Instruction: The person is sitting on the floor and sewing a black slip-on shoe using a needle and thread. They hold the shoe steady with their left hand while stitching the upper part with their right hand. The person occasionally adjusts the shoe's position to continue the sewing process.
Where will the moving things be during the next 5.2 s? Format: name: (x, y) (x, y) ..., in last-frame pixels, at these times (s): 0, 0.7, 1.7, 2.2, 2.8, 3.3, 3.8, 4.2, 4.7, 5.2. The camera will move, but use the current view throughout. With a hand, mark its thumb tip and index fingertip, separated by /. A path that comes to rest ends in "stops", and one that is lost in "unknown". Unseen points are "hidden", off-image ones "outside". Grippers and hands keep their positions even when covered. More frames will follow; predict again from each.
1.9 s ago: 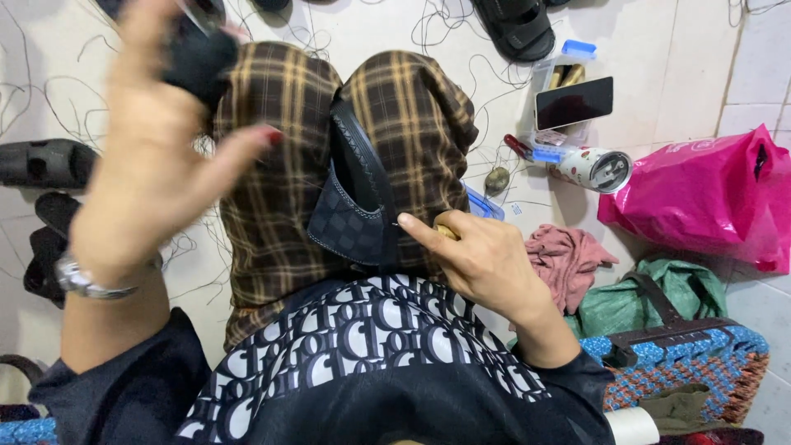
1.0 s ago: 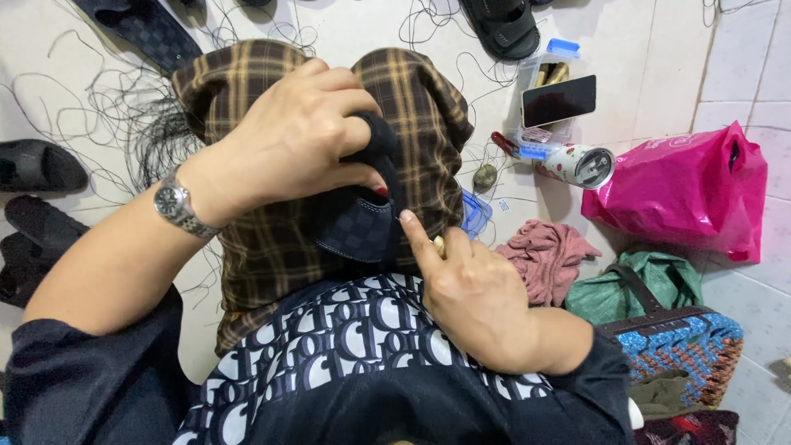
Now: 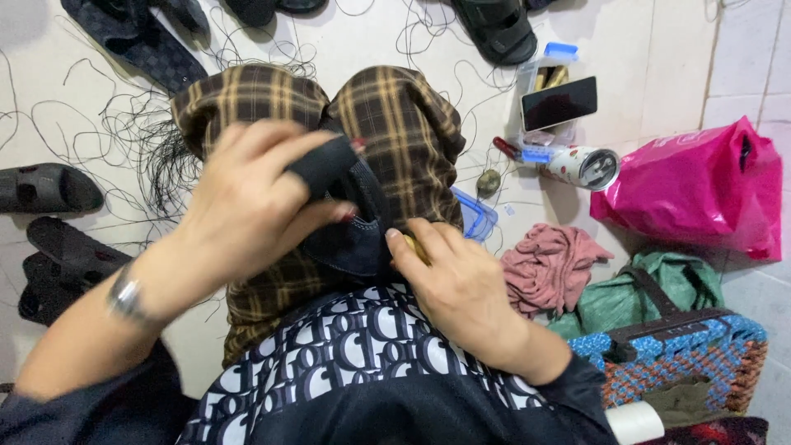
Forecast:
black checkered slip-on shoe: (356, 213) (351, 195) (354, 207) (352, 197) (352, 197) (352, 197) (352, 197) (356, 202) (354, 200) (353, 179)
wooden-handled sewing awl: (414, 247) (391, 244) (479, 247) (468, 239) (457, 230) (436, 219) (435, 228) (426, 244) (393, 231) (395, 235)
left hand: (348, 206)/(328, 162) (342, 217)/(305, 222) (339, 213)/(335, 182) (173, 165)/(138, 171) (308, 229)/(267, 243) (296, 160)/(297, 191) (322, 164)/(283, 136) (378, 168)/(343, 140) (346, 189)/(310, 152) (326, 227)/(337, 217)
right hand: (396, 247)/(394, 230) (383, 251)/(387, 235) (440, 273)/(433, 271) (646, 206)/(650, 205) (422, 219)/(421, 229) (422, 230)/(421, 198) (446, 243)/(392, 215) (439, 256)/(399, 209) (384, 244)/(394, 227) (391, 242)/(362, 221)

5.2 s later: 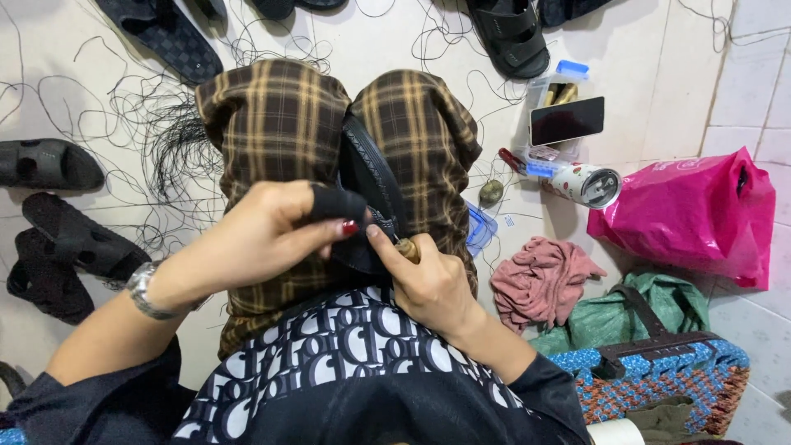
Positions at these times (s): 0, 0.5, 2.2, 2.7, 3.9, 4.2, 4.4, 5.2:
black checkered slip-on shoe: (370, 192) (369, 210) (365, 199) (365, 199) (365, 199) (358, 199) (363, 204) (363, 204)
wooden-handled sewing awl: (405, 248) (479, 273) (455, 260) (450, 227) (431, 235) (425, 234) (428, 237) (409, 231)
left hand: (343, 236)/(353, 228) (352, 222)/(353, 214) (326, 242)/(288, 242) (328, 172)/(350, 179) (256, 144)/(198, 140) (361, 201)/(344, 169) (376, 196)/(361, 158) (388, 187)/(355, 150)
right hand: (399, 255)/(375, 232) (476, 299)/(463, 262) (434, 255)/(434, 218) (398, 211)/(403, 198) (428, 244)/(397, 219) (423, 242)/(389, 217) (437, 248)/(394, 212) (407, 244)/(395, 213)

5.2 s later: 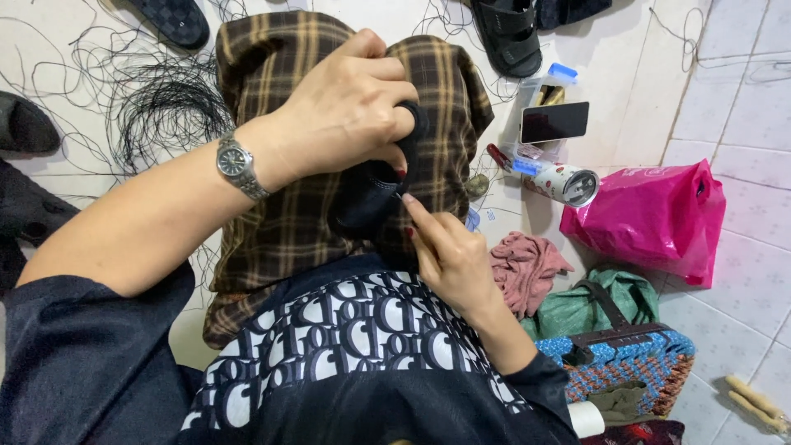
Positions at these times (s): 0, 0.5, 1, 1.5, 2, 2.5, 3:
black checkered slip-on shoe: (377, 185) (385, 166) (378, 163) (392, 163) (385, 175) (377, 173) (377, 173)
wooden-handled sewing awl: (420, 216) (408, 216) (395, 229) (458, 264) (462, 275) (499, 219) (444, 242)
left hand: (402, 170)/(374, 128) (340, 183)/(326, 184) (365, 188)/(345, 187) (371, 199)/(352, 200) (353, 190)/(337, 201) (295, 165)/(271, 165) (319, 209)/(308, 219)
right hand: (416, 229)/(409, 197) (402, 227)/(409, 213) (385, 230)/(394, 218) (462, 276)/(448, 256) (428, 276)/(424, 276) (540, 224)/(540, 215) (423, 220)/(415, 202)

